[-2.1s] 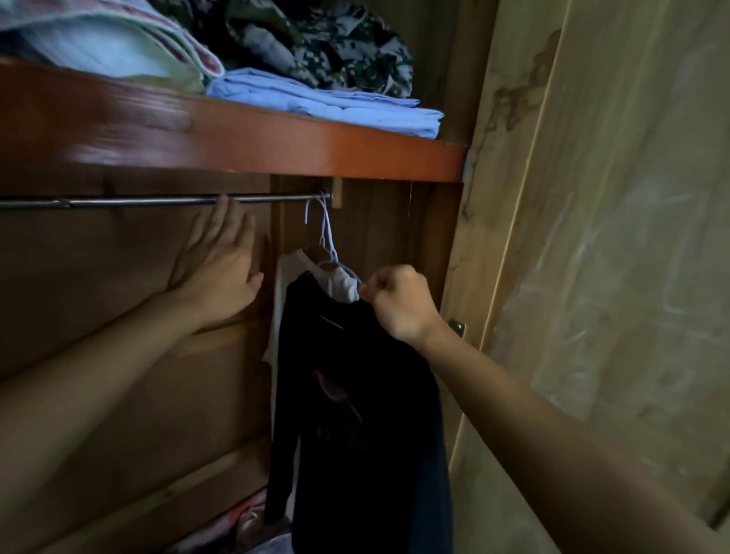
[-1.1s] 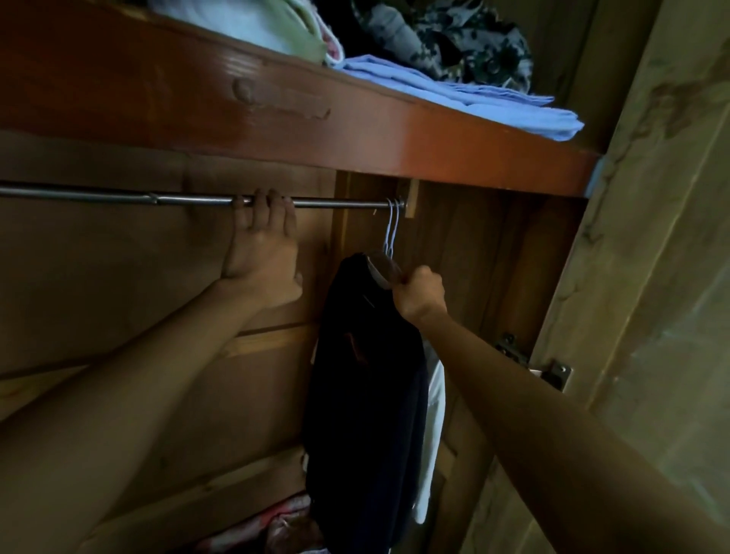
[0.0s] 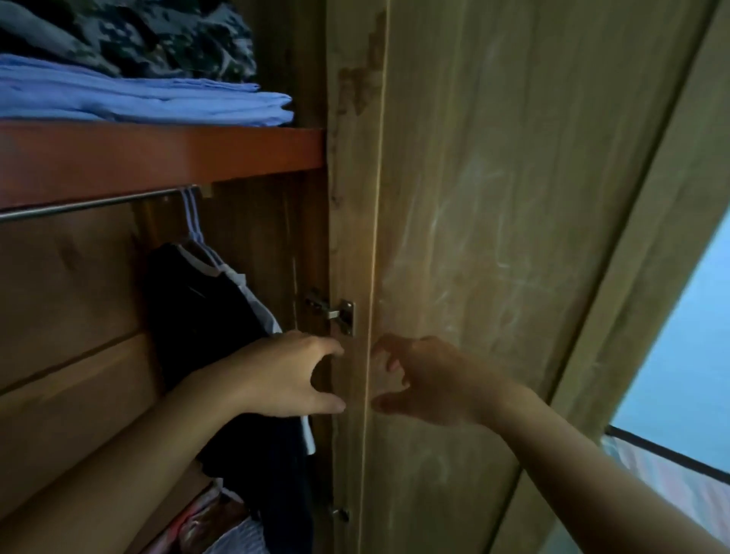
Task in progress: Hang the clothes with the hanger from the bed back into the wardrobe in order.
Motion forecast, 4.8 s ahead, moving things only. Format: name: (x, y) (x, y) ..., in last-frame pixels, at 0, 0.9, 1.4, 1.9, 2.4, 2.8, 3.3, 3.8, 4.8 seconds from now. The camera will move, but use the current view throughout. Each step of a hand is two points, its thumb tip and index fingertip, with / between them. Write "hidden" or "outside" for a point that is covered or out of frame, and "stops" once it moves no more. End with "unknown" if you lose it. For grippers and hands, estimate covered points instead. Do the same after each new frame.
left hand: (351, 406)/(351, 342) outside outside outside outside outside outside outside outside
right hand: (369, 400)/(364, 355) outside unknown

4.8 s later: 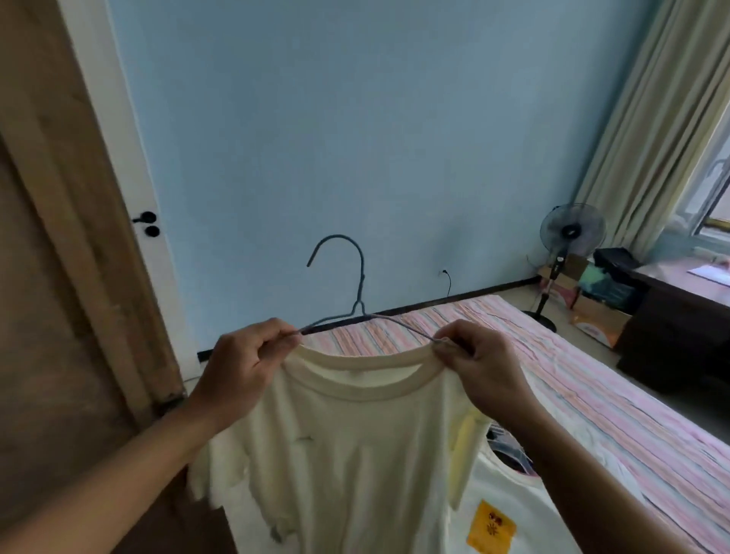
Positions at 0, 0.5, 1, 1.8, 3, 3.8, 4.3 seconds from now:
plain cream T-shirt on hanger: (359, 468) (250, 454) (117, 533) hidden hidden hidden hidden
left hand: (302, 335)/(302, 343) (132, 327)/(140, 348) outside unknown
right hand: (435, 345)/(433, 348) (312, 290)/(305, 298) (144, 312)/(136, 326) outside unknown

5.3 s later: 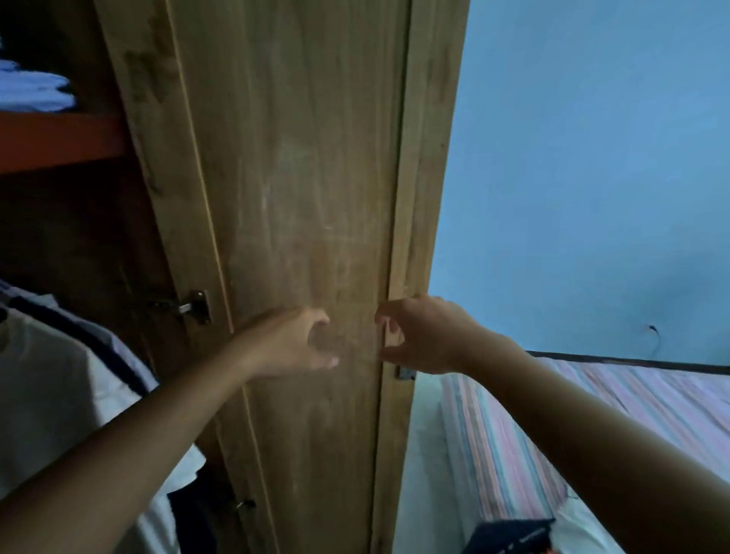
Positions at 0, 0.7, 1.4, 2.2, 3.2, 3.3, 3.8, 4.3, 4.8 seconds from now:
white T-shirt with yellow patch on hanger: (584, 531) (584, 531) (584, 531) (584, 531) outside outside outside (632, 543) (496, 502)
left hand: (343, 356)/(331, 313) (648, 404)/(628, 364) outside (709, 547)/(702, 537) (699, 547)/(694, 546) (703, 545)/(700, 544) (690, 494)/(700, 501) (587, 425)/(592, 432) (423, 372)/(423, 384)
right hand: (378, 347)/(373, 317) (671, 405)/(664, 373) outside outside outside outside outside (704, 477)/(694, 471) (546, 381)/(545, 384)

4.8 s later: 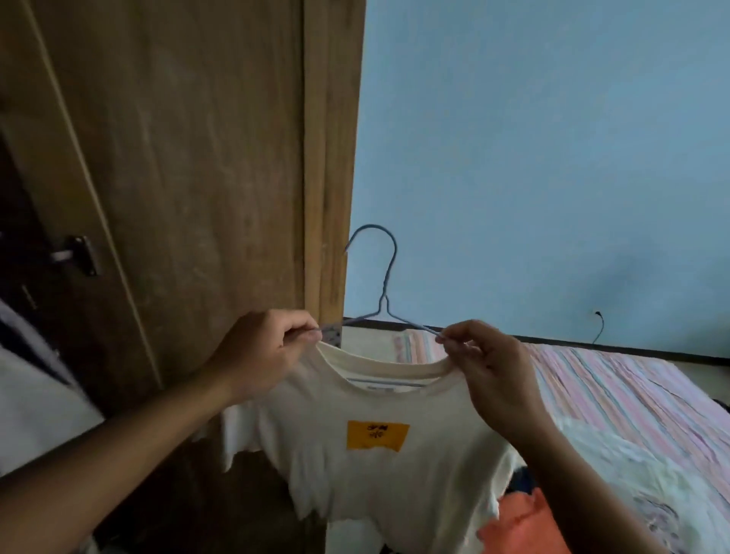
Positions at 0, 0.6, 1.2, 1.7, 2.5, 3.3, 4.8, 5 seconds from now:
white T-shirt with yellow patch on hanger: (376, 463) (232, 463) (69, 505) outside outside outside hidden hidden
left hand: (320, 331)/(320, 344) (135, 301)/(147, 312) outside outside outside outside (399, 320)/(390, 297) (447, 334)/(439, 315)
right hand: (446, 343)/(440, 344) (272, 284)/(263, 291) outside outside outside outside (417, 325)/(415, 303) (475, 345)/(475, 321)

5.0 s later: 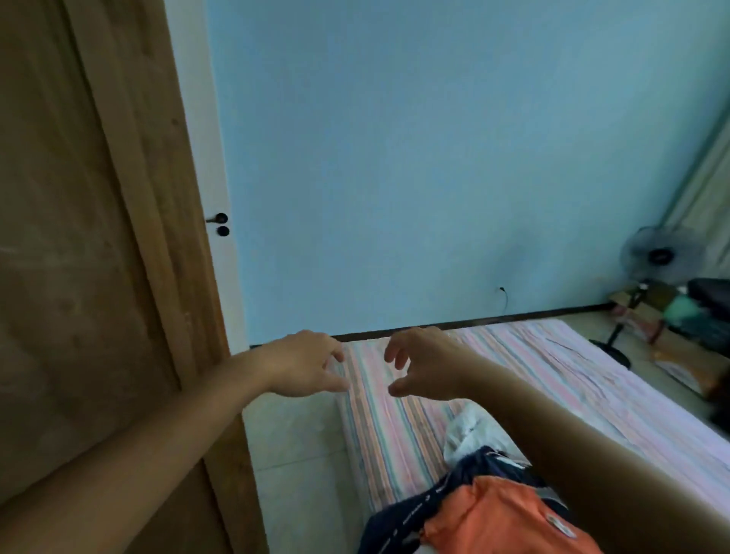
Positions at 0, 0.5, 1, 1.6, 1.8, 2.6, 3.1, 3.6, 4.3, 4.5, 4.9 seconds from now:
orange T-shirt on plastic hanger: (502, 525) (502, 525) (502, 525) (502, 525) (502, 525) (558, 552) (523, 526) (437, 539) (247, 520) outside outside
left hand: (355, 382)/(346, 357) (466, 418)/(465, 395) (554, 466)/(543, 447) (538, 482)/(534, 474) (532, 493)/(528, 477) (531, 488)/(535, 480) (491, 457)/(498, 448) (394, 423)/(401, 407) (137, 428)/(146, 401) outside/(5, 464) outside
right hand: (385, 388)/(383, 359) (544, 461)/(543, 430) (668, 534)/(668, 523) (629, 542)/(625, 539) (615, 546)/(616, 547) (619, 553)/(622, 551) (591, 500)/(584, 488) (535, 460)/(526, 442) (325, 379)/(318, 372) (231, 392)/(223, 385) outside

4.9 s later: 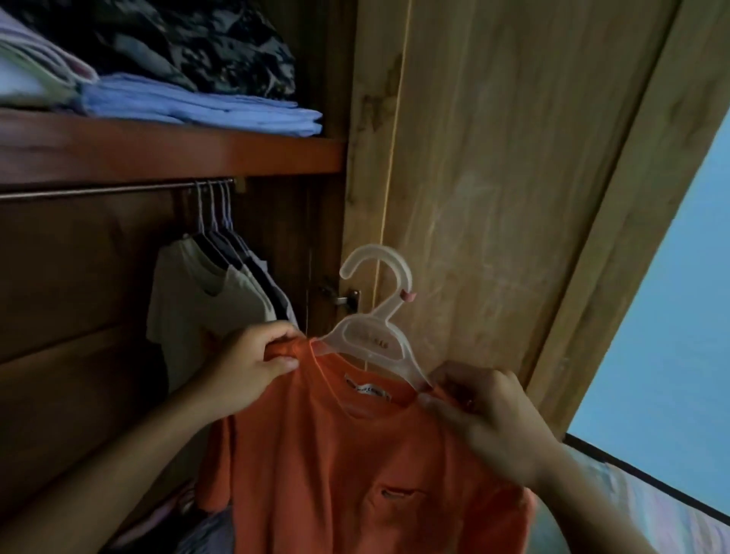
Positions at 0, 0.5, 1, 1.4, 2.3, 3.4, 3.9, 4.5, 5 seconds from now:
orange T-shirt on plastic hanger: (354, 480) (271, 441) (211, 391) (207, 365) (204, 356) (223, 342) hidden hidden hidden
left hand: (302, 363)/(315, 345) (178, 297)/(180, 274) (119, 264)/(80, 199) (97, 259)/(64, 189) (154, 265)/(146, 244) (433, 426)/(432, 378) outside/(707, 509) outside outside
right hand: (421, 391)/(424, 396) (282, 353)/(288, 365) (225, 279)/(231, 285) (202, 251)/(218, 252) (228, 275)/(238, 272) (448, 423)/(461, 399) outside outside unknown

